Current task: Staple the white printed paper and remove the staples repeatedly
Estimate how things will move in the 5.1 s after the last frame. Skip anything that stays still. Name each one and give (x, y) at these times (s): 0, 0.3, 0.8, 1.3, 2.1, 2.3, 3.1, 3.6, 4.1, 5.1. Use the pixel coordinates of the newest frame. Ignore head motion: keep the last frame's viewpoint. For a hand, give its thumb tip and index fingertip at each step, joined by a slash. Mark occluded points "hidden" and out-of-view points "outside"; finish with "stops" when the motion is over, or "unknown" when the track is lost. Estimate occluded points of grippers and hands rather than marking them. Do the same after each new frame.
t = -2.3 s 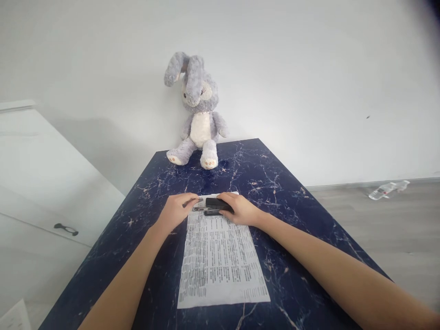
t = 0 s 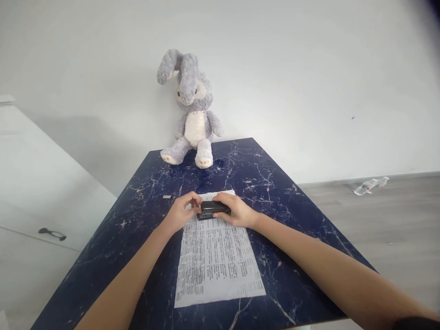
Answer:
black stapler with orange button: (214, 210) (213, 211) (233, 186) (241, 189) (233, 199) (234, 199) (231, 200) (228, 201) (240, 199) (204, 220)
left hand: (200, 208)/(199, 207) (195, 197)/(195, 197) (193, 200)/(194, 200) (195, 198)/(197, 197) (194, 197)/(198, 195) (194, 198)/(198, 195) (194, 195)/(199, 197) (195, 195)/(200, 197) (195, 195)/(201, 196) (180, 191)/(189, 192)
right hand: (214, 215)/(212, 206) (213, 215)/(211, 206) (234, 190)/(233, 184) (241, 193)/(239, 188) (232, 205)/(226, 201) (232, 205)/(226, 200) (226, 191)/(234, 201) (225, 192)/(233, 203) (222, 197)/(229, 201) (206, 225)/(205, 221)

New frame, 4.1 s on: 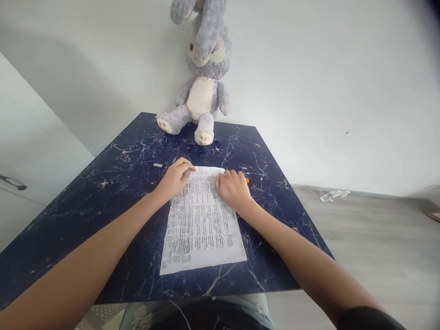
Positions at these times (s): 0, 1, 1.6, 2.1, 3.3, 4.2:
black stapler with orange button: (234, 182) (196, 196) (243, 189) (204, 202) (206, 203) (214, 199)
white printed paper: (203, 218) (203, 224) (246, 208) (207, 230) (219, 226) (219, 226)
small silver staple strip: (157, 165) (157, 165) (162, 165) (166, 165) (240, 165) (240, 165)
left hand: (190, 170)/(196, 172) (175, 162)/(184, 165) (160, 164)/(167, 159) (162, 165)/(167, 165) (196, 180)/(201, 179) (199, 183)/(211, 181)
right hand: (217, 178)/(222, 183) (197, 201)/(197, 197) (241, 191)/(243, 187) (195, 201)/(197, 189) (206, 197)/(203, 190) (230, 214)/(211, 199)

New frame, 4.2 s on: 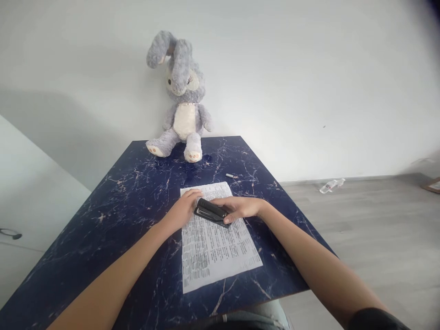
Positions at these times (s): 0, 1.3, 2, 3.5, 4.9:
black stapler with orange button: (212, 213) (204, 199) (211, 201) (216, 206) (216, 206)
left hand: (194, 200)/(205, 196) (194, 192)/(198, 191) (173, 181)/(175, 177) (183, 188)/(184, 186) (207, 200)/(213, 196)
right hand: (224, 226)/(206, 214) (210, 203)/(196, 198) (214, 209)/(212, 206) (231, 182)/(227, 178) (212, 196)/(216, 195)

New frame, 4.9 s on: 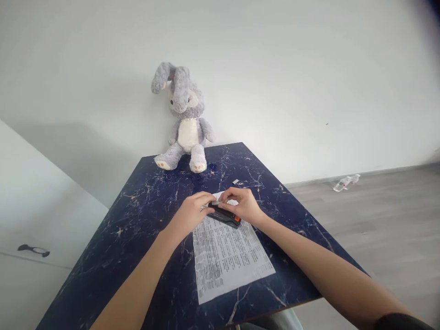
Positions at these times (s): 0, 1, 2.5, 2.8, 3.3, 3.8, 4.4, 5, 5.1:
black stapler with orange button: (224, 214) (221, 213) (222, 212) (220, 219) (220, 220) (248, 219) (175, 231) (213, 220) (213, 220)
white printed paper: (227, 245) (227, 245) (227, 245) (227, 245) (229, 248) (252, 244) (179, 261) (216, 245) (218, 245)
left hand: (215, 209)/(221, 204) (203, 213)/(208, 210) (200, 215)/(204, 210) (209, 220)/(212, 209) (182, 197)/(183, 194) (175, 191)/(177, 193) (122, 198)/(125, 201) (181, 195)/(186, 195) (189, 196)/(195, 199)
right hand: (219, 205)/(223, 203) (221, 218)/(215, 212) (221, 216)/(216, 211) (221, 225)/(212, 217) (219, 225)/(213, 219) (241, 195)/(239, 185) (163, 206)/(166, 193) (207, 193)/(206, 185) (211, 189)/(208, 188)

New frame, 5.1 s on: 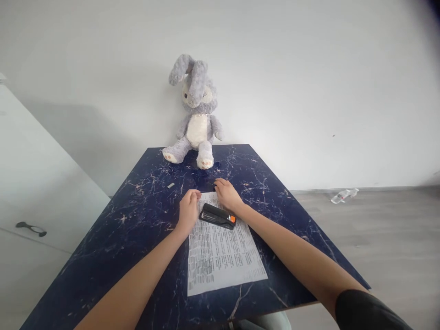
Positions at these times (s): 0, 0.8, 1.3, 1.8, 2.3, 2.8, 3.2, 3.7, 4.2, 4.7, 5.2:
black stapler with orange button: (218, 216) (229, 202) (247, 186) (253, 192) (247, 197) (245, 199) (238, 199) (234, 201) (247, 192) (215, 208) (219, 212)
white printed paper: (221, 241) (227, 236) (222, 236) (221, 240) (219, 245) (217, 253) (219, 255) (219, 255) (221, 251) (225, 248) (225, 248)
left hand: (196, 190)/(201, 194) (200, 200)/(207, 196) (206, 204)/(213, 192) (207, 205)/(213, 196) (221, 219)/(230, 210) (225, 224)/(233, 214) (228, 226)/(235, 214) (227, 227)/(236, 213) (226, 225)/(234, 211) (195, 191)/(203, 193) (195, 188)/(205, 194)
right hand: (217, 186)/(214, 185) (234, 205)/(228, 200) (250, 190)/(247, 186) (257, 194)/(250, 191) (251, 200)/(244, 197) (249, 202)/(242, 199) (235, 202)/(234, 202) (233, 204)/(230, 199) (246, 194)/(250, 192) (213, 211)/(213, 207) (230, 218)/(216, 205)

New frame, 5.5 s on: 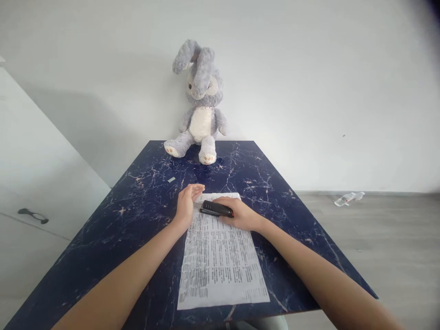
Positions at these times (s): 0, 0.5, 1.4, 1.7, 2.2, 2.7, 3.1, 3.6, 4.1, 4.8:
black stapler with orange button: (217, 209) (218, 195) (225, 211) (220, 208) (219, 207) (223, 202) stops
left hand: (192, 182)/(202, 187) (205, 187)/(209, 185) (218, 210)/(217, 208) (182, 182)/(185, 179) (176, 186)/(180, 187) (196, 185)/(201, 180) (201, 189)/(207, 182) (207, 197)/(210, 200) (207, 200)/(210, 206) (206, 201)/(210, 201)
right hand: (222, 218)/(211, 208) (229, 201)/(212, 195) (223, 205)/(218, 201) (250, 181)/(250, 180) (223, 205)/(219, 192) (225, 207)/(221, 198) stops

